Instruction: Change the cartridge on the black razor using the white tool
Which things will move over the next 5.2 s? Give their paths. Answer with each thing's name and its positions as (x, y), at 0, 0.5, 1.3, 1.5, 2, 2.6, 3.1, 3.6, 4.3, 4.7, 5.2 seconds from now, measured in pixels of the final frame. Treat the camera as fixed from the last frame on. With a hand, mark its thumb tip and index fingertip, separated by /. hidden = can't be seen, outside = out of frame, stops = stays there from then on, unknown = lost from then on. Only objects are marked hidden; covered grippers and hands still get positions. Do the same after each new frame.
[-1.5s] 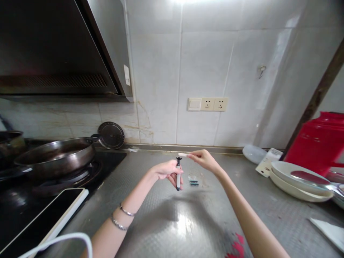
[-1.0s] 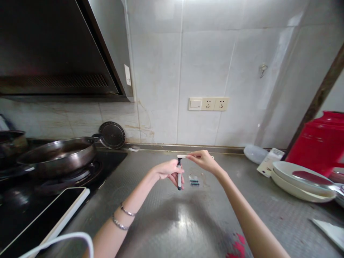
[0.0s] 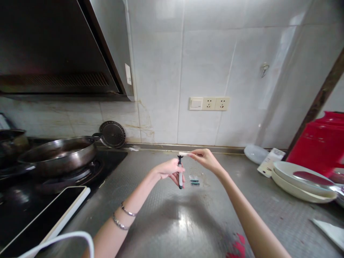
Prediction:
black and silver razor handle: (181, 173) (180, 173) (180, 172) (180, 173) (179, 173) (180, 174) (180, 174) (177, 166) (165, 153) (165, 155) (167, 156)
white toothbrush: (195, 155) (194, 155) (194, 155) (195, 155) (195, 155) (194, 156) (195, 155) (201, 150) (193, 166) (185, 192) (184, 195)
left hand: (188, 172)/(184, 169) (188, 172)/(184, 170) (187, 172)/(182, 168) (188, 172)/(183, 169) (188, 172)/(182, 168) (188, 173)/(184, 170) (187, 173)/(183, 169) (184, 166)/(180, 163) (171, 152)/(169, 150) (171, 154)/(169, 151) (173, 156)/(171, 152)
right hand: (189, 155)/(188, 158) (188, 153)/(188, 157) (188, 154)/(188, 159) (188, 154)/(189, 160) (190, 155)/(192, 161) (188, 155)/(188, 159) (189, 155)/(190, 159) (199, 150)/(196, 149) (191, 160)/(193, 167) (185, 181)/(185, 182) (183, 182)/(185, 184)

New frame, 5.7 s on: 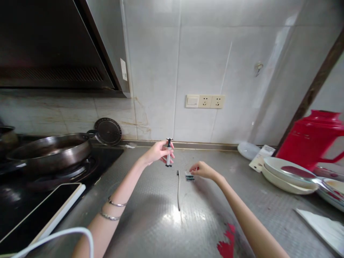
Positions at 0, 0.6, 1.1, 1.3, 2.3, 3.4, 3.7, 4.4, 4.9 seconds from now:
black and silver razor handle: (169, 153) (171, 155) (171, 155) (172, 156) (171, 156) (169, 154) (168, 152) (167, 146) (177, 149)
black and teal razor cartridge: (189, 176) (189, 176) (189, 177) (189, 177) (189, 175) (181, 155) (180, 152) (181, 146) (185, 140)
left hand: (175, 152)/(172, 149) (178, 154)/(175, 151) (178, 154)/(176, 151) (178, 155)/(176, 152) (177, 155)/(176, 152) (175, 153)/(174, 150) (174, 151)/(172, 148) (174, 146)/(169, 142) (182, 153)/(174, 156)
right hand: (192, 172)/(190, 174) (193, 175)/(190, 176) (191, 177)/(189, 176) (191, 177)/(189, 177) (194, 175)/(190, 177) (185, 156)/(185, 155) (186, 152)/(184, 151) (187, 149)/(184, 146) (191, 145)/(188, 142)

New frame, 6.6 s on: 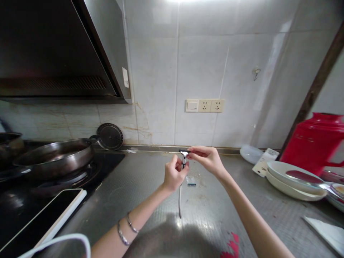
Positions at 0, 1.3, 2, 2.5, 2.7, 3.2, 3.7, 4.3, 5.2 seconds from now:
black and silver razor handle: (184, 160) (174, 158) (175, 175) (173, 186) (173, 186) (171, 186) (171, 189) stops
black and teal razor cartridge: (184, 151) (173, 142) (171, 162) (169, 175) stops
left hand: (189, 164)/(180, 168) (176, 150)/(180, 153) (165, 152)/(164, 156) (156, 150)/(157, 154) (155, 150)/(157, 154) (157, 151)/(159, 156) (163, 159)/(162, 160) (174, 182)/(168, 187) (167, 171)/(166, 168)
right hand: (190, 155)/(188, 153) (176, 165)/(173, 163) (179, 179)/(178, 183) (176, 188)/(176, 188) (175, 189)/(175, 186) (173, 191)/(173, 187) (183, 180)/(184, 186) (186, 197)/(189, 202) (186, 195)/(189, 202)

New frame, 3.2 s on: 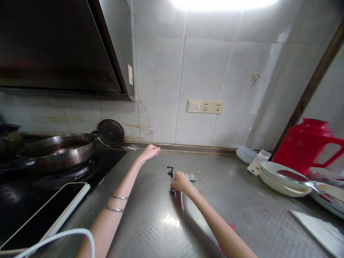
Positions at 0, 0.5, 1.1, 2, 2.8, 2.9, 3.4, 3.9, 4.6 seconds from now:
black and teal razor cartridge: (170, 167) (170, 167) (170, 167) (170, 167) (171, 164) (173, 161) (189, 172) (188, 176) (193, 176)
left hand: (160, 148)/(162, 153) (165, 156)/(165, 157) (176, 178)/(169, 183) (168, 168)/(167, 165) (169, 165)/(170, 168) (171, 162)/(172, 166) (186, 173)/(187, 175) (185, 177)/(185, 180) (172, 157)/(174, 158)
right hand: (174, 186)/(174, 182) (184, 176)/(185, 182) (188, 191)/(190, 197) (188, 190)/(190, 197) (199, 174)/(198, 179) (199, 170)/(196, 172) (195, 172)/(191, 169) (193, 177)/(190, 176) (199, 176)/(197, 176)

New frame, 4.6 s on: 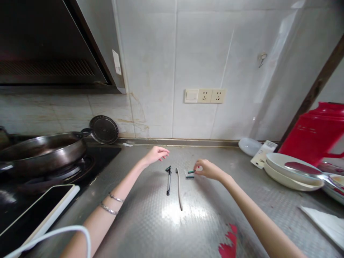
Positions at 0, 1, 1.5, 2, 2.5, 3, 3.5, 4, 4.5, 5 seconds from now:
black and teal razor cartridge: (191, 172) (189, 175) (189, 174) (189, 175) (189, 175) (190, 174) (191, 173) (189, 165) (189, 167) (186, 167)
left hand: (167, 154)/(170, 154) (169, 157)/(171, 158) (169, 158)/(172, 158) (170, 160)/(172, 161) (185, 171)/(187, 174) (188, 174)/(187, 177) (188, 174)/(187, 177) (187, 167)/(187, 169) (187, 168)/(187, 171) (185, 169)/(185, 169)
right hand: (197, 173)/(195, 172) (195, 174)/(192, 174) (194, 173)/(192, 173) (195, 171)/(193, 173) (193, 180)/(189, 168) (193, 181)/(186, 166) (192, 181)/(186, 166) (192, 166)/(191, 167) (190, 166)/(192, 172) (190, 168)/(189, 170)

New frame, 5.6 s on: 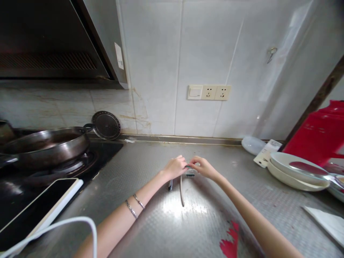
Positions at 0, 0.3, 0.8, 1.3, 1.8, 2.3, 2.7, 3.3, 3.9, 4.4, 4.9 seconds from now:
black and silver razor handle: (171, 183) (171, 183) (171, 183) (171, 183) (171, 183) (171, 183) (168, 185) (219, 180) (232, 186) (240, 193) (240, 193)
white toothbrush: (181, 187) (181, 187) (181, 187) (181, 187) (181, 187) (181, 187) (181, 187) (181, 187) (181, 184) (184, 181) (216, 178)
black and teal razor cartridge: (170, 165) (170, 165) (170, 165) (170, 165) (170, 165) (170, 165) (169, 165) (209, 161) (217, 167) (220, 169) hidden
left hand: (188, 169)/(187, 169) (191, 176)/(189, 162) (189, 178)/(191, 165) (189, 177)/(190, 166) (182, 153)/(180, 144) (157, 152)/(159, 155) (151, 161)/(153, 166) (171, 178)/(171, 182) (181, 187)/(180, 187) (184, 185)/(183, 186) (218, 187)/(216, 186)
right hand: (189, 164)/(190, 167) (190, 165)/(191, 168) (190, 169)/(190, 172) (189, 170)/(189, 173) (192, 163)/(192, 166) (174, 174)/(175, 173) (171, 179)/(169, 176) (216, 174)/(218, 182) (227, 181)/(228, 184) (221, 173)/(225, 179) (215, 174)/(221, 183)

